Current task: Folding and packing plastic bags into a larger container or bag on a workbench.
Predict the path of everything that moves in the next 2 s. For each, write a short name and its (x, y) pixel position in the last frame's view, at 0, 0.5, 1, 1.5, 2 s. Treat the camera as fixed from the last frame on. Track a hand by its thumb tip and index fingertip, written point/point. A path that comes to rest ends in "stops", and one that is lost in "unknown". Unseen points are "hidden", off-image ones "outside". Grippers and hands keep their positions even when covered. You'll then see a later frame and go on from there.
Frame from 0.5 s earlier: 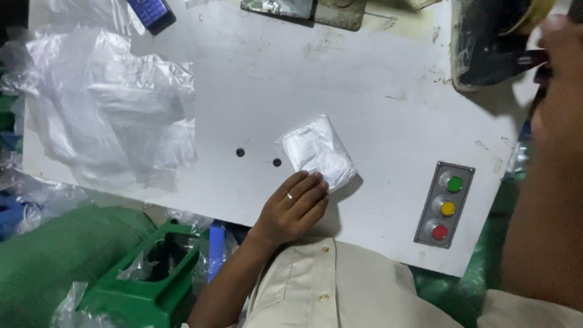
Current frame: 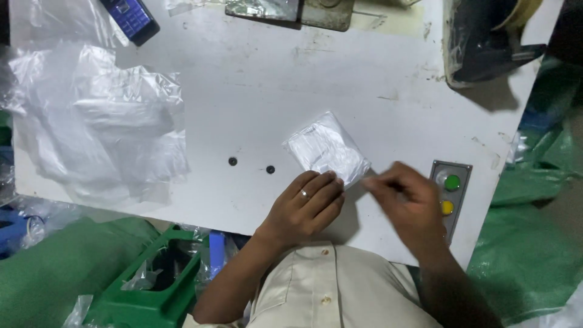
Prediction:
folded white plastic bag packet: (326, 152) (369, 176) (348, 172) (384, 186) hidden
left hand: (347, 192)/(342, 197) (350, 181)/(340, 178) (342, 181)/(332, 154) (349, 190)/(354, 165) (175, 25)/(129, 3)
right hand: (369, 176)/(381, 192) (357, 175)/(388, 152) (344, 168)/(364, 137) (410, 196)/(421, 174) (508, 139)/(517, 132)

